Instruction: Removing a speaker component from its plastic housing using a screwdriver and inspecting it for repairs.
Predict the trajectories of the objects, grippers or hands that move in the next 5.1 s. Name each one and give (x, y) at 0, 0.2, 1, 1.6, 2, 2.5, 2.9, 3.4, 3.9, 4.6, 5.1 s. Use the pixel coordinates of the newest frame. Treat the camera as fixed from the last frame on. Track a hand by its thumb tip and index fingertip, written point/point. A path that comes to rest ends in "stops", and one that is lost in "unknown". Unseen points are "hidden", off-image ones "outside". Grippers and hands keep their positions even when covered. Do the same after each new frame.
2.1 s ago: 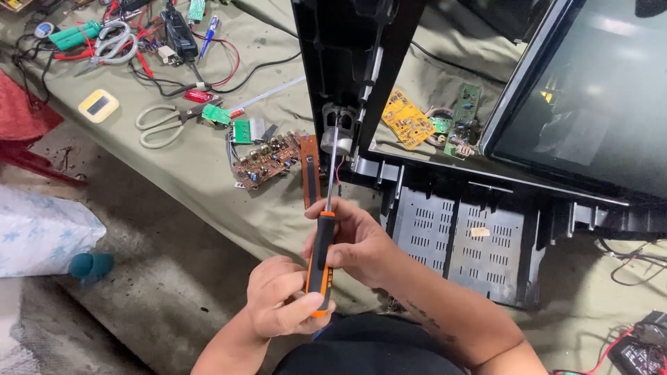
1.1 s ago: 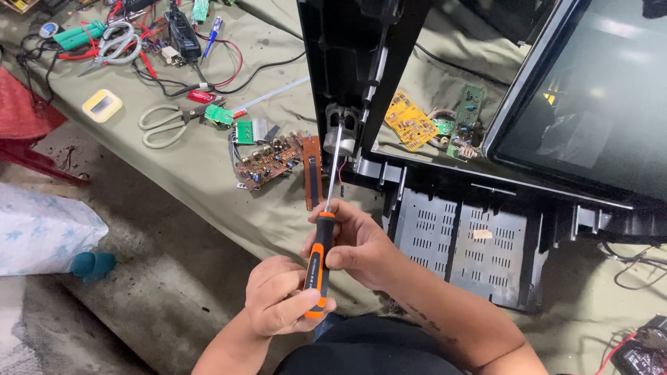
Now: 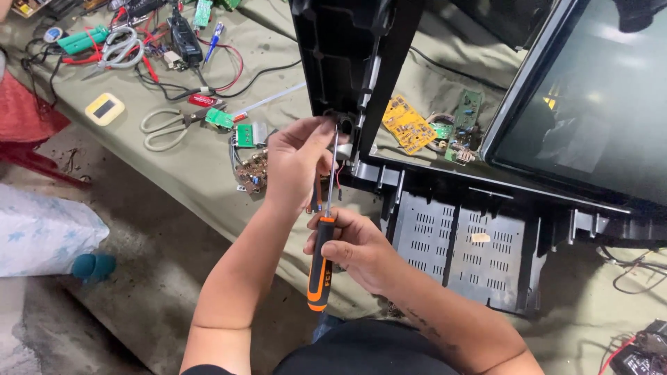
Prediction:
orange and black screwdriver: (325, 227) (325, 226) (337, 258) (446, 313) (526, 352) (526, 345) (467, 342) (405, 260) (359, 237) (351, 225) (348, 225)
left hand: (331, 124)/(336, 122) (333, 122)/(341, 123) (329, 170)/(337, 171) (430, 233)/(426, 228) (536, 287)/(540, 288) (551, 292)/(560, 282) (426, 259)/(429, 258) (356, 178)/(345, 161) (325, 173)/(320, 165) (343, 156)/(333, 140) (342, 154)/(333, 137)
right hand: (320, 249)/(312, 226) (321, 246)/(312, 225) (331, 281)/(327, 262) (443, 330)/(444, 311) (511, 358)/(517, 343) (513, 353)/(518, 336) (465, 355)/(465, 337) (406, 271)/(400, 256) (362, 244)/(352, 234) (352, 229)/(343, 219) (349, 230)/(343, 218)

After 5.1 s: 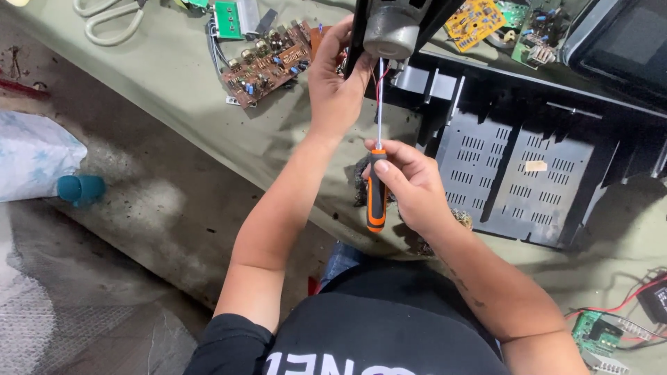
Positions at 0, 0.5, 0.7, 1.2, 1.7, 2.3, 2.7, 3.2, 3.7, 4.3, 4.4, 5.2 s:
orange and black screwdriver: (377, 156) (377, 152) (372, 152) (370, 144) (367, 151) (368, 168) (375, 170) (379, 164) (380, 168) stops
left hand: (374, 49)/(362, 19) (375, 50)/(362, 20) (372, 49)/(361, 21) (351, 83)/(332, 37) (354, 16)/(389, 13) (347, 43)/(380, 37) (351, 44)/(386, 22) (346, 47)/(372, 24) (357, 47)/(382, 20) (359, 47)/(382, 14) (356, 48)/(379, 16) (359, 48)/(384, 23)
right hand: (379, 164)/(369, 146) (381, 158)/(368, 142) (375, 157)/(363, 144) (372, 148)/(361, 137) (370, 150)/(357, 144) (368, 168)/(353, 147) (373, 172)/(360, 148) (395, 161)/(372, 136) (391, 168)/(366, 156) stops

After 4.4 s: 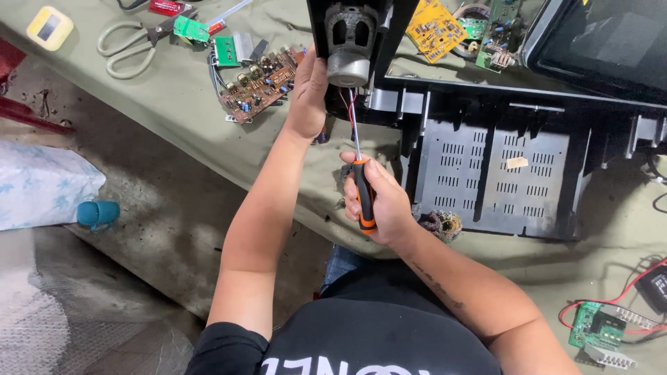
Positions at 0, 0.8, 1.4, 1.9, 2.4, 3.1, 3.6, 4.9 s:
left hand: (322, 59)/(340, 33) (323, 58)/(343, 37) (323, 59)/(344, 33) (322, 60)/(341, 32) (322, 59)/(341, 33) (323, 60)/(341, 30) (320, 59)/(349, 45) (318, 54)/(342, 27)

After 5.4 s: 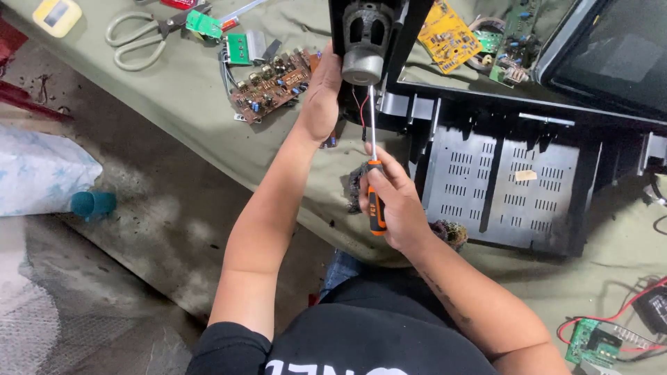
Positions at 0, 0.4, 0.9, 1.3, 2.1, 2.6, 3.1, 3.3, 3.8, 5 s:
orange and black screwdriver: (374, 166) (390, 196) (392, 200) (388, 191) (390, 185) (390, 183) (388, 184) stops
black plastic TV housing with speaker: (472, 116) (477, 123) (489, 133) stops
left hand: (334, 54)/(358, 29) (341, 56)/(375, 60) (350, 75)/(385, 77) (353, 76)/(384, 73) (357, 74)/(389, 71) (355, 74)/(385, 67) (354, 75)/(385, 66) (356, 75)/(384, 74) (356, 75)/(385, 73) (353, 72)/(379, 79)
right hand: (373, 172)/(367, 145) (387, 208)/(385, 180) (394, 216)/(386, 184) (392, 202)/(383, 171) (384, 202)/(391, 165) (394, 197)/(393, 164) (385, 202)/(390, 166) (385, 202)/(389, 166) (383, 193)/(367, 180) (391, 187)/(381, 187)

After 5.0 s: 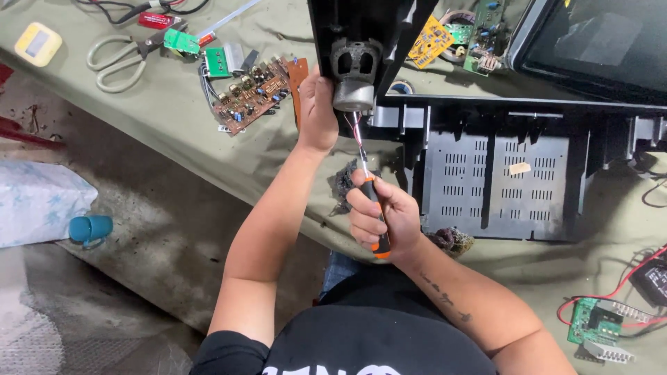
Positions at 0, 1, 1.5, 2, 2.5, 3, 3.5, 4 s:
left hand: (322, 73)/(350, 78) (325, 72)/(349, 85) (325, 74)/(352, 79) (324, 75)/(350, 84) (323, 73)/(351, 77) (327, 66)/(359, 62) (319, 75)/(348, 76) (320, 73)/(346, 64)
right hand: (372, 182)/(362, 183) (361, 179)/(347, 184) (361, 180)/(349, 183) (361, 185)/(351, 179) (355, 173)/(346, 176) (360, 176)/(361, 186) (370, 179)/(349, 166) (350, 177)/(344, 154)

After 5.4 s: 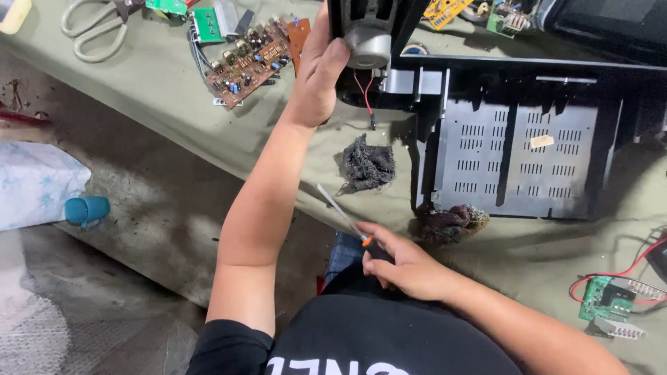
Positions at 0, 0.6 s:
orange and black screwdriver: (367, 242) (657, 237)
black plastic TV housing with speaker: (485, 85) (500, 94)
left hand: (339, 47)/outside (326, 9)/outside
right hand: (368, 266)/(354, 224) outside

